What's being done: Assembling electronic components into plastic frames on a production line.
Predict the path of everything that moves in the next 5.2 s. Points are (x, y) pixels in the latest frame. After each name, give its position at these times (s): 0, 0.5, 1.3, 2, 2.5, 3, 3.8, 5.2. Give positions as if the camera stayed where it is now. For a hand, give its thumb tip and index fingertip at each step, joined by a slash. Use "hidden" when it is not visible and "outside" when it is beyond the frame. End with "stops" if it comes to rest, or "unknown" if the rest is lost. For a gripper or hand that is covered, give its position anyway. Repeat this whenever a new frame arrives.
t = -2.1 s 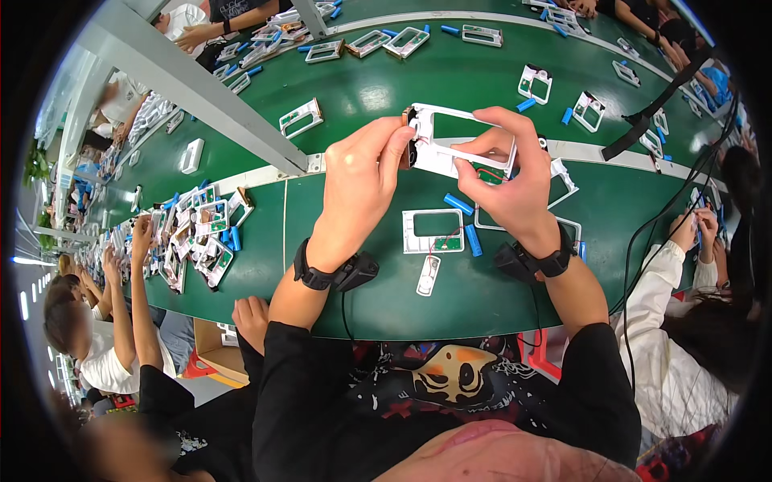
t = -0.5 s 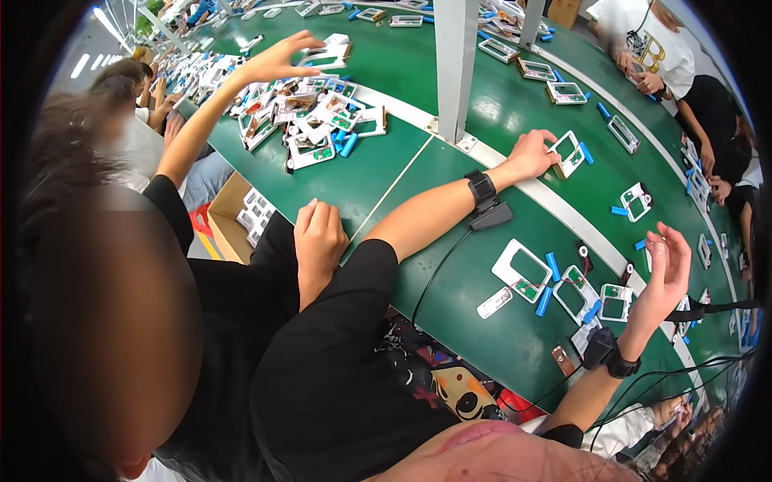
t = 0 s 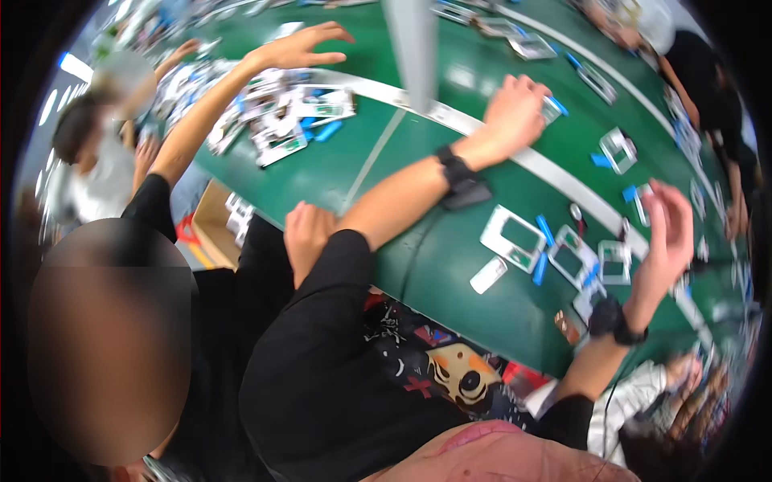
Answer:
white plastic frame with blue battery: (513, 237) (513, 237) (517, 221) (586, 187) (633, 178) (631, 186) (635, 204) (635, 206)
left hand: (539, 118)/(543, 94) (526, 239)/(557, 208) (497, 220)/(513, 197) (570, 154)/(564, 170) (596, 206)/(604, 194) (589, 191)/(583, 175) (580, 191)/(583, 180) (581, 188)/(580, 162)
right hand: (658, 202)/(659, 186) (650, 205)/(657, 188) (681, 211)/(684, 200) (576, 201)/(586, 172) (619, 202)/(633, 217) (608, 204)/(631, 225) (604, 212)/(647, 184) (598, 207)/(644, 177)

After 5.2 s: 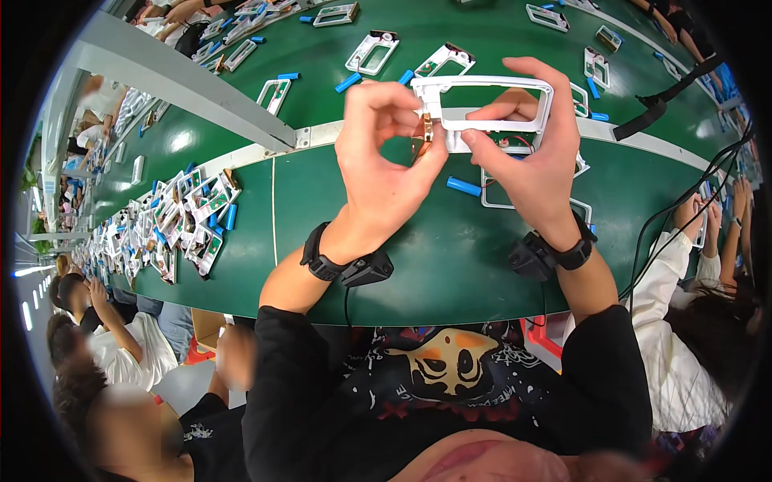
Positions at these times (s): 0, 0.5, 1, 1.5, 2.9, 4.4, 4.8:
white plastic frame with blue battery: (482, 112) (472, 112) (483, 117) (477, 111) (509, 100) (485, 119) (462, 103)
left hand: (439, 127)/(410, 105) (434, 123)/(401, 94) (443, 136)/(409, 103) (442, 128)/(394, 81) (441, 118)/(433, 80) (438, 105)/(439, 100) (417, 86)/(421, 82)
right hand: (472, 134)/(506, 63) (468, 130)/(493, 53) (481, 133)/(519, 44) (482, 132)/(516, 59) (501, 117)/(553, 63) (497, 140)/(543, 91) (473, 116)/(491, 63)

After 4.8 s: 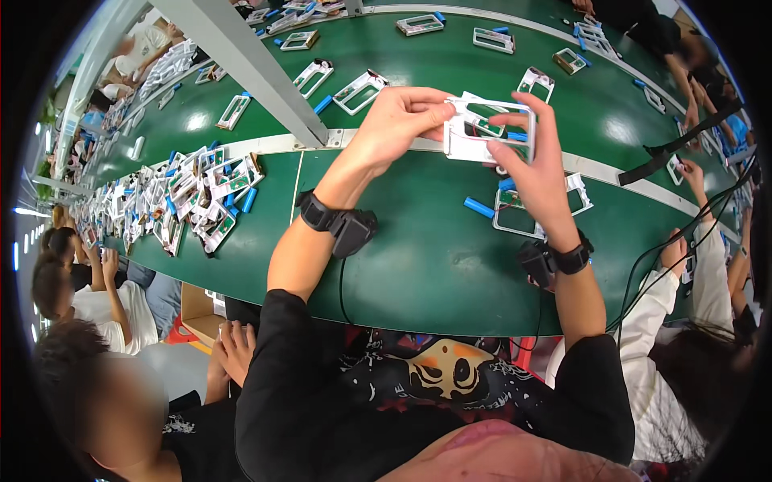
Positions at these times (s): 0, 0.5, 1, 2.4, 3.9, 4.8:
white plastic frame with blue battery: (489, 129) (410, 84) (264, 111) stops
white plastic frame with blue battery: (464, 111) (464, 111) (464, 111) (528, 99) (537, 122) (524, 142)
left hand: (452, 108)/(454, 105) (396, 94)/(391, 95) (403, 101)/(404, 72) (506, 129)/(512, 127) (496, 121)/(485, 104) (465, 109)/(465, 97)
right hand: (497, 141)/(518, 98) (591, 109)/(599, 82) (586, 113)/(594, 84) (534, 124)/(556, 126) (523, 138)/(562, 93) (510, 158)/(556, 118)

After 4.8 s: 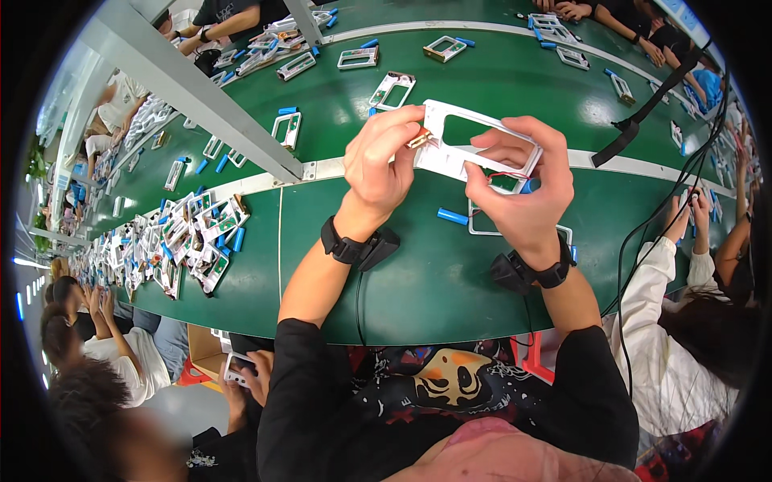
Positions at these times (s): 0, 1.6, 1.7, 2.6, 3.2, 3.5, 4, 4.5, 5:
white plastic frame with blue battery: (479, 147) (480, 142) (480, 142) (473, 138) (432, 109) (399, 113) (329, 122) stops
white plastic frame with blue battery: (486, 217) (486, 217) (486, 217) (486, 217) (486, 217) (486, 217) (486, 217) (465, 193) (454, 120)
left hand: (420, 126)/(413, 116) (432, 129)/(420, 110) (432, 129)/(421, 111) (424, 123)/(422, 116) (402, 112)/(403, 110) (379, 124)/(367, 116) (416, 129)/(407, 108) (437, 175)/(432, 140) (461, 151)/(457, 142)
right hand: (470, 166)/(506, 117) (471, 161)/(505, 114) (470, 161)/(506, 114) (465, 158)/(496, 118) (492, 126)/(513, 85) (532, 111)/(549, 80) (503, 201)/(494, 168) (470, 183)/(456, 155) (447, 146)/(454, 128)

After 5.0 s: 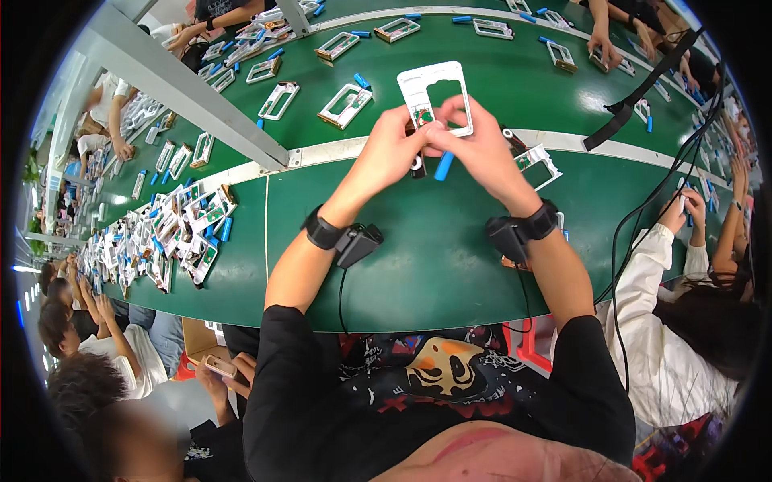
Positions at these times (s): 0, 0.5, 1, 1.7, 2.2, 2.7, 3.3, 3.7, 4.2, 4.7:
white plastic frame with blue battery: (435, 100) (451, 100) (458, 97) (473, 98) (537, 67) (529, 71) (531, 88) (534, 89) (527, 86) (471, 35)
left hand: (447, 133)/(443, 125) (437, 122)/(420, 93) (438, 130)/(440, 118) (438, 123)/(434, 114) (445, 136)/(438, 114) (429, 124)/(413, 90) (410, 116)/(403, 92) (410, 117)/(401, 102) (415, 119)/(409, 105) (437, 116)/(433, 99)
right hand: (433, 128)/(440, 109) (443, 122)/(460, 95) (454, 119)/(476, 71) (456, 135)/(462, 85) (466, 130)/(482, 66) (464, 128)/(470, 68) (448, 135)/(466, 83) (446, 133)/(467, 85) (453, 135)/(477, 88) (472, 128)/(488, 81)

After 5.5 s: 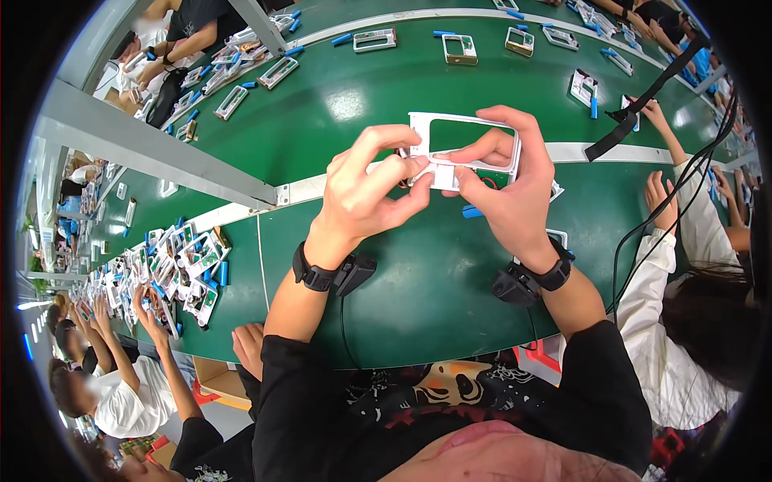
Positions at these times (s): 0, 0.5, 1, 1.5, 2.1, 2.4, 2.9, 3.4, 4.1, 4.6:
white plastic frame with blue battery: (464, 152) (470, 150) (464, 155) (485, 142) (462, 153) (459, 156) (456, 158) (442, 148) (351, 122) (356, 126)
white plastic frame with blue battery: (554, 192) (554, 192) (554, 192) (554, 192) (554, 192) (554, 192) (554, 192) (554, 192) (554, 192) (517, 189)
left hand: (422, 168)/(417, 166) (416, 150)/(405, 117) (405, 146)/(389, 116) (417, 156)/(405, 118) (410, 150)/(404, 126) (408, 148)/(403, 124) (408, 144)/(408, 136) (399, 134)/(402, 122) (331, 134)/(316, 120) (371, 128)/(364, 110)
right hand: (461, 169)/(478, 113) (466, 168)/(485, 113) (462, 172)/(480, 118) (481, 159)/(505, 105) (457, 173)/(479, 121) (457, 174)/(476, 130) (457, 174)/(473, 132) (455, 161)/(469, 103) (534, 147)/(540, 111) (500, 190)/(504, 138)

